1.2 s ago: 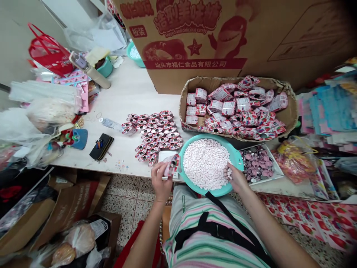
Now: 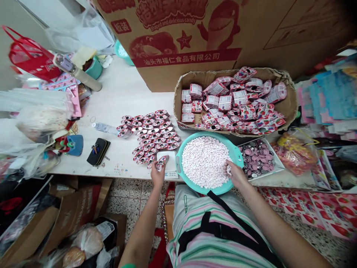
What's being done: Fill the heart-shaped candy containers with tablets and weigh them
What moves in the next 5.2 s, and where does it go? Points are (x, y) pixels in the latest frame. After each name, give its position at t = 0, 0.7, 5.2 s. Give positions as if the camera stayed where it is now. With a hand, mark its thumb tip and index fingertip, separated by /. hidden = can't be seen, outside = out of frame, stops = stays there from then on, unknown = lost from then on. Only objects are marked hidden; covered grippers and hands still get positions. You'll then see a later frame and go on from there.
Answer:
pink heart-shaped candy container: (162, 162) (163, 161) (132, 139)
left hand: (165, 165)/(158, 161) (169, 206)/(163, 201) (125, 142)/(124, 135)
right hand: (225, 161)/(225, 165) (216, 164)/(217, 168) (204, 179)/(207, 176)

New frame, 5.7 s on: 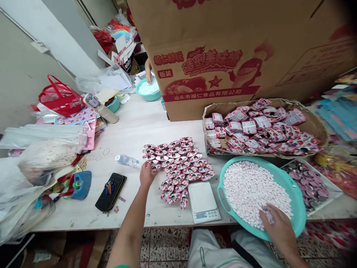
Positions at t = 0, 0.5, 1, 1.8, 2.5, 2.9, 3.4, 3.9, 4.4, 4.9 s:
pink heart-shaped candy container: hidden hidden hidden (264, 157) (273, 205) (297, 211) (293, 205) (293, 205) (292, 209) (299, 212)
handful of white tablets: hidden hidden hidden hidden (292, 194) (311, 195) (314, 195) (313, 194) (318, 201) (323, 206)
left hand: (156, 171)/(153, 164) (208, 167)/(202, 157) (294, 145)/(289, 138) (270, 164)/(259, 155) (278, 215)/(268, 200) (298, 222)/(298, 202) (301, 214)/(295, 196) (302, 213)/(294, 196) (305, 216)/(292, 199) (309, 220)/(297, 201)
right hand: (261, 213)/(263, 208) (272, 196)/(266, 188) (265, 201)/(260, 186) (254, 199)/(252, 185) (283, 179)/(285, 186) (307, 180)/(307, 187) (311, 181)/(310, 188) (314, 183)/(315, 193) (318, 186)/(320, 200) (319, 188)/(320, 202)

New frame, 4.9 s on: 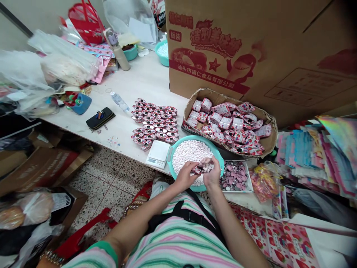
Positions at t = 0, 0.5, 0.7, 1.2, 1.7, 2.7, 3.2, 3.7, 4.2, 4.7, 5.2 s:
pink heart-shaped candy container: (198, 170) (199, 170) (199, 170) (198, 169) (195, 169) (192, 170) (193, 172) (153, 155) (157, 148) stops
handful of white tablets: (208, 166) (208, 166) (208, 166) hidden hidden (209, 170) (208, 170) (208, 176) (208, 181) (203, 178) (202, 178)
left hand: (200, 176)/(201, 165) (201, 176)/(203, 165) (202, 176)/(203, 165) (202, 176)/(202, 166) (196, 174)/(193, 164) (193, 175)/(192, 167) (193, 178)/(194, 168) (158, 157)/(153, 152) (159, 153)/(154, 145) (143, 169)/(137, 164) (148, 170)/(143, 164)
right hand: (213, 157)/(208, 164) (213, 158)/(208, 163) (213, 159)/(207, 163) (218, 157)/(209, 163) (205, 165)/(205, 170) (210, 166)/(210, 165) (211, 162)/(211, 167) unknown

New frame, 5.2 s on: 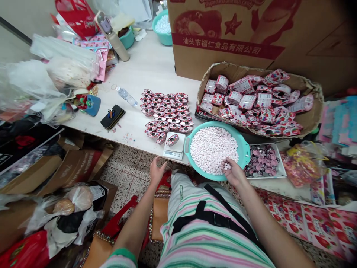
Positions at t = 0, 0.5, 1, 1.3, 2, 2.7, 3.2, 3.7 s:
pink heart-shaped candy container: (172, 140) (173, 139) (208, 155) (220, 156) (234, 153) (231, 156) (169, 138) (172, 137)
handful of white tablets: (226, 166) (224, 163) (230, 147) (237, 150) hidden hidden hidden hidden
left hand: (166, 162)/(161, 157) (173, 142)/(170, 138) (204, 162)/(205, 152) (213, 163)/(216, 152) (227, 161)/(229, 150) (230, 161)/(230, 150) (174, 141)/(168, 137) (172, 146)/(166, 137)
right hand: (225, 159)/(227, 160) (227, 154)/(225, 155) (240, 138)/(233, 142) (247, 138)/(240, 144) (266, 139)/(241, 146) (277, 141)/(247, 149) (270, 150)/(249, 154) (270, 158)/(253, 162)

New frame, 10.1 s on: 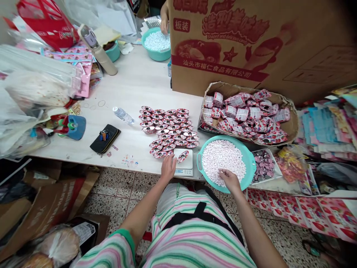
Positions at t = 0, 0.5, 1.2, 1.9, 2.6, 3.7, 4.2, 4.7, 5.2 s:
pink heart-shaped candy container: (183, 156) (183, 156) (183, 156) (183, 156) (183, 156) (183, 155) (183, 155) (179, 164) (146, 138)
left hand: (175, 159)/(176, 156) (174, 161)/(175, 158) (164, 170)/(166, 166) (160, 174)/(162, 170) (168, 163)/(169, 160) (184, 155)/(181, 149) (186, 159)/(181, 149) (176, 168)/(178, 161) (144, 143)/(145, 136)
right hand: (219, 172)/(218, 170) (216, 171)/(214, 169) (188, 158)/(186, 157) (191, 157)/(190, 154) (220, 169)/(219, 168) (217, 171)/(216, 171) (216, 173)/(215, 172) (213, 174)/(213, 173) (208, 173)/(209, 172)

